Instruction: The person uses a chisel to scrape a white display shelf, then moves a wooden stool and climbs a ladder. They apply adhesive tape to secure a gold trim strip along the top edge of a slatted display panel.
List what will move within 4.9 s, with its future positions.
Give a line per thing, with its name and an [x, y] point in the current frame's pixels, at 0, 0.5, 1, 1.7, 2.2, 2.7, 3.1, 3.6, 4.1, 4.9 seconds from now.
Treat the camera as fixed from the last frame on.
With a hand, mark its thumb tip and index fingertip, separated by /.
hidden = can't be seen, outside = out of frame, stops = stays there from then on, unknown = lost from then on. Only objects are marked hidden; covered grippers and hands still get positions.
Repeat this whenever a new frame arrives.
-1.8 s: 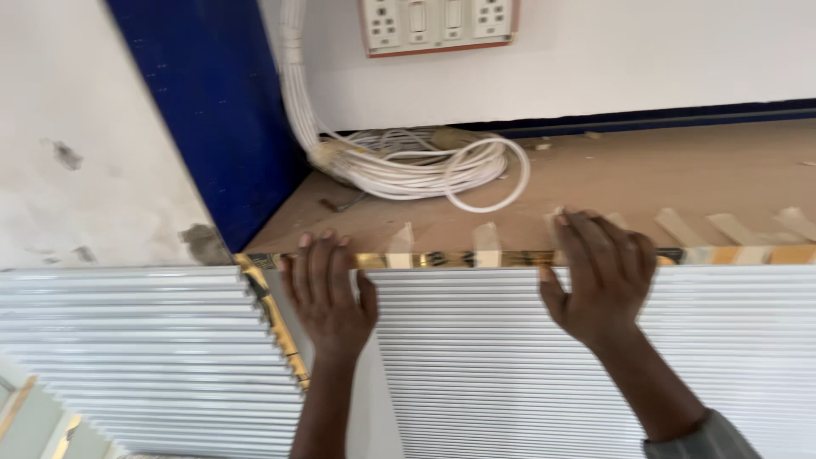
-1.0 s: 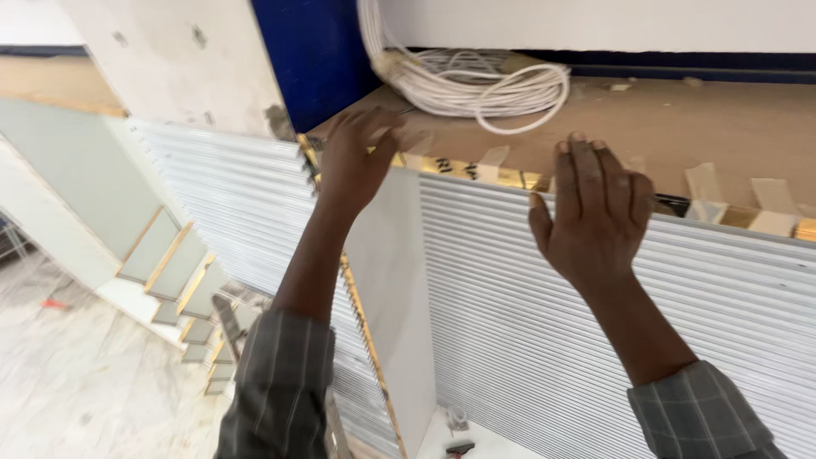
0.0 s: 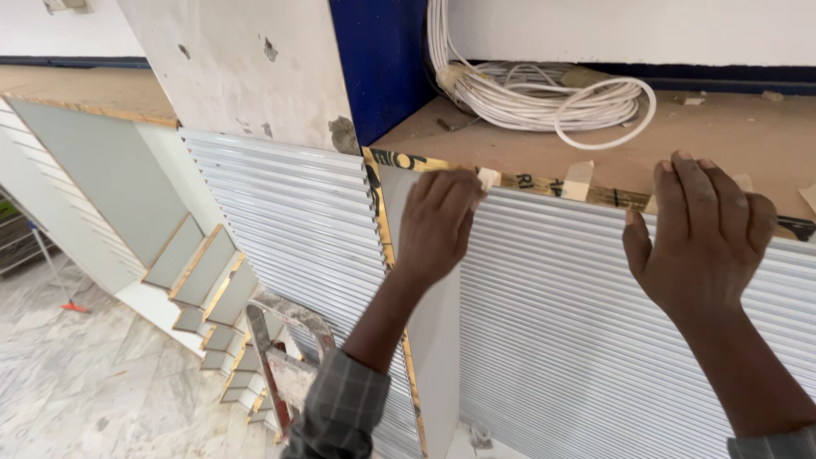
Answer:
masking tape strip: [488, 179] [475, 186] [501, 238] [537, 307] [537, 309] [541, 310] [557, 320] [531, 270] [513, 270] [604, 296]
masking tape strip: [578, 180] [578, 180] [578, 180] [578, 180] [572, 189] [585, 175] [563, 201] [567, 215] [574, 295] hidden
left hand: [474, 197]/[479, 194] [459, 195]/[464, 193] [486, 275]/[497, 270] [550, 309]/[547, 291] [553, 311]/[548, 293] [560, 309]/[558, 301] [564, 314]/[569, 311] [516, 261]/[517, 243] [503, 267]/[501, 248] [611, 309]/[621, 321]
right hand: [635, 209]/[669, 168] [627, 206]/[655, 174] [651, 199]/[672, 164] [580, 170]/[599, 175] [576, 168]/[587, 165] [564, 215]/[610, 146] [572, 214]/[575, 206] [570, 242]/[568, 229] [573, 328]/[573, 323] outside

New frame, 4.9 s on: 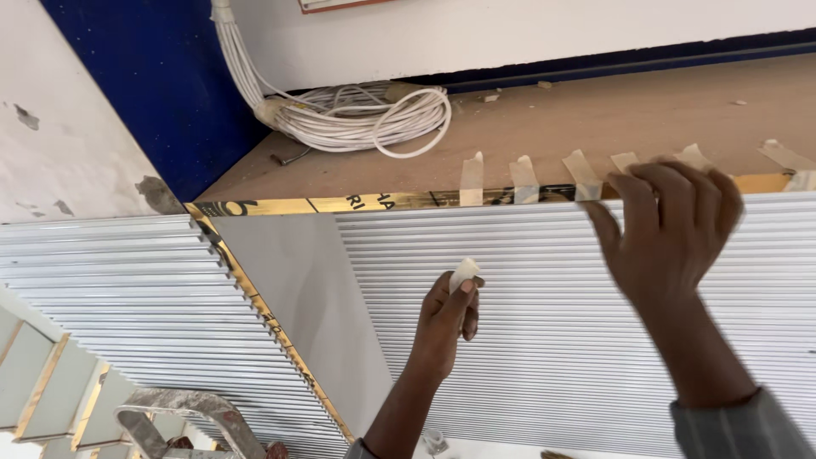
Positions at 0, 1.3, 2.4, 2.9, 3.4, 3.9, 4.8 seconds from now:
masking tape strip: [464, 272] [478, 301] [474, 248] [509, 266] [488, 277] [480, 277] [436, 263]
masking tape strip: [472, 179] [472, 179] [472, 179] [472, 179] [472, 179] [472, 169] [470, 219]
masking tape strip: [524, 179] [529, 178] [508, 309] [522, 256] hidden hidden hidden
left hand: [469, 282]/[482, 289] [471, 290]/[479, 279] [454, 227]/[475, 221] [497, 264]/[500, 235] [484, 265]/[474, 268] [464, 262]/[479, 258] [432, 263]/[430, 248]
right hand: [586, 201]/[623, 183] [544, 158]/[553, 160] [526, 287]/[522, 289] [530, 245]/[535, 228] [487, 144]/[508, 146] [479, 139]/[486, 141] [477, 273]/[476, 265]

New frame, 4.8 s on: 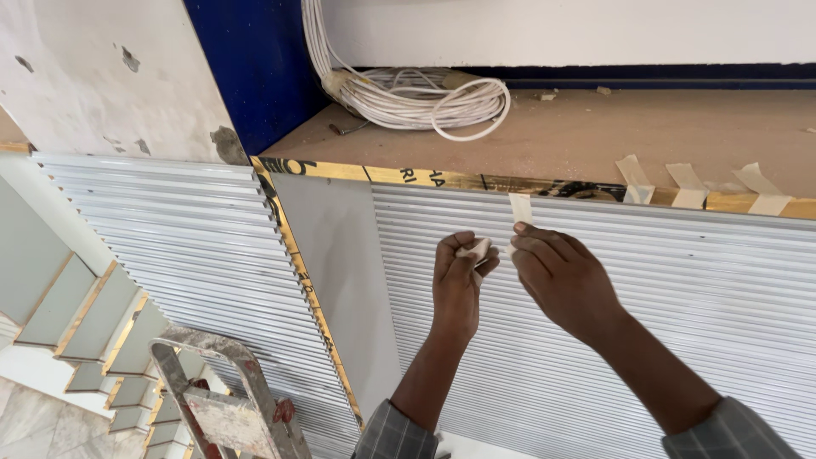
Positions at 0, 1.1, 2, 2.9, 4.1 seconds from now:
masking tape strip: [476, 251] [453, 236] [514, 261] [582, 310] [573, 289]
masking tape strip: [520, 209] [501, 200] [535, 256] [593, 286] hidden
left hand: [471, 251]/[471, 236] [450, 243]/[456, 223] [515, 266]/[522, 260] [573, 315]/[578, 280] [562, 293]/[579, 276]
right hand: [517, 263]/[517, 255] [498, 253]/[499, 252] [540, 269]/[546, 254] [597, 282]/[598, 279] [583, 327]/[592, 294]

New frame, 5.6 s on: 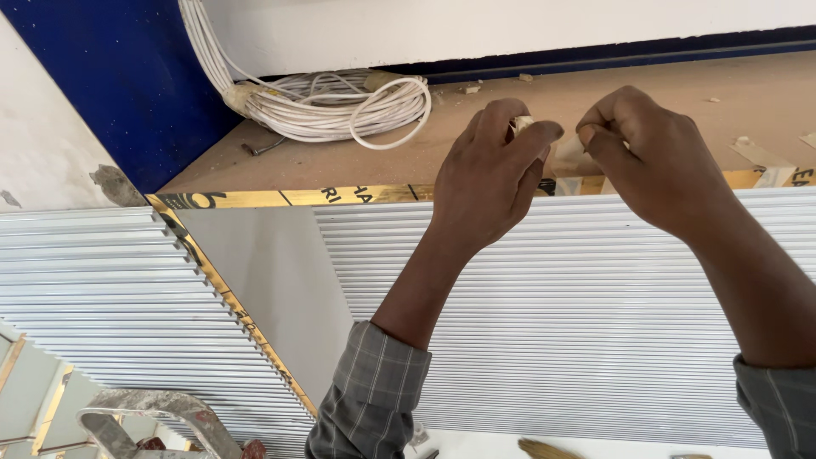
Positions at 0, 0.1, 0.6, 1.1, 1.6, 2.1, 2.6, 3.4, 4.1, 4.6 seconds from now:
masking tape strip: [523, 125] [520, 125] [532, 137] [536, 138] [546, 156] [543, 158] [553, 163] [534, 132] [560, 144] [568, 154]
masking tape strip: [569, 161] [575, 161] [574, 202] [545, 274] [586, 199] [589, 147] hidden hidden hidden hidden
left hand: [541, 153]/[552, 129] [543, 153]/[551, 134] [553, 159]/[553, 139] [544, 160]/[559, 131] [542, 152]/[550, 122] [554, 174]/[566, 127] [551, 159]/[559, 142] [546, 145]/[548, 115] [574, 159]/[568, 127] [568, 162]/[591, 131]
right hand: [591, 132]/[595, 136] [591, 135]/[599, 135] [576, 210]/[577, 206] [534, 303]/[530, 297] [624, 181]/[623, 174] [612, 107]/[611, 101] [607, 106]/[597, 93] [629, 153]/[635, 154] [613, 200]/[637, 142] [612, 162]/[635, 147]

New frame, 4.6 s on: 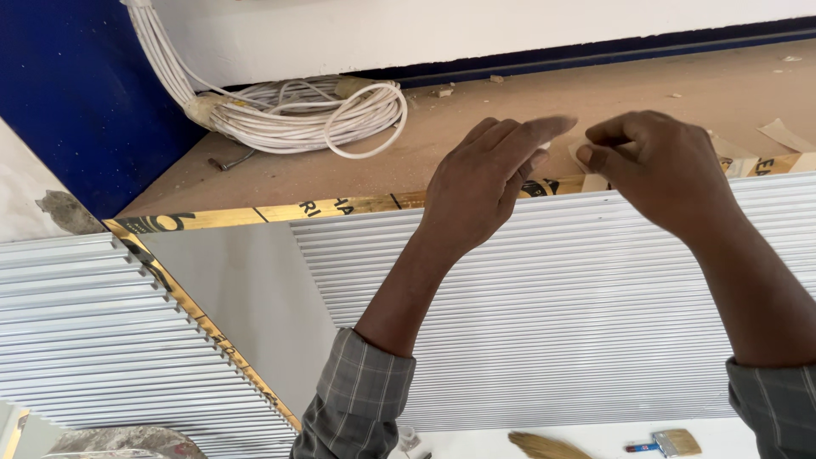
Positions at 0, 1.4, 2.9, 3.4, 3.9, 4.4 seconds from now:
masking tape strip: [542, 147] [550, 149] [623, 339] [626, 349] [622, 348] [615, 356]
masking tape strip: [588, 166] [565, 245] [667, 320] hidden hidden hidden
left hand: [542, 155]/[562, 123] [558, 169]/[561, 134] [632, 344]/[644, 320] [626, 353]/[620, 334] [616, 346]/[589, 335] [624, 371]/[622, 357]
right hand: [583, 153]/[604, 138] [552, 262]/[549, 258] [667, 324]/[671, 310] [654, 333]/[645, 325] [644, 350]/[650, 348] [628, 360]/[630, 353]

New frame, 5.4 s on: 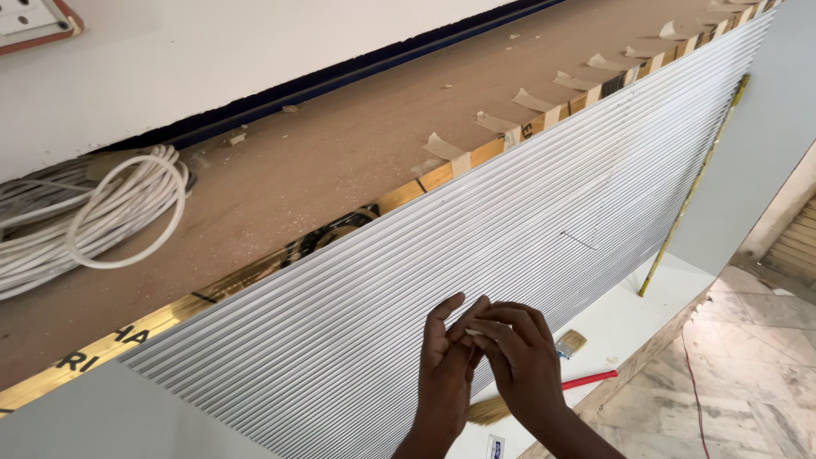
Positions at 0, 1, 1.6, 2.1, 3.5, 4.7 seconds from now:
masking tape strip: [473, 333] hidden hidden hidden [523, 238] [566, 265]
masking tape strip: [449, 153] [449, 153] [444, 165] [457, 157] [577, 269] [571, 251]
left hand: [467, 334]/[460, 300] [389, 129]/[383, 98] [419, 131]/[398, 104] [431, 145]/[417, 135] [510, 226]/[537, 229] [565, 274]/[563, 236]
right hand: [477, 337]/[474, 321] [421, 135]/[431, 130] [429, 141]/[438, 134] [475, 127]/[478, 130] [594, 256]/[593, 245] [585, 230]/[580, 225]

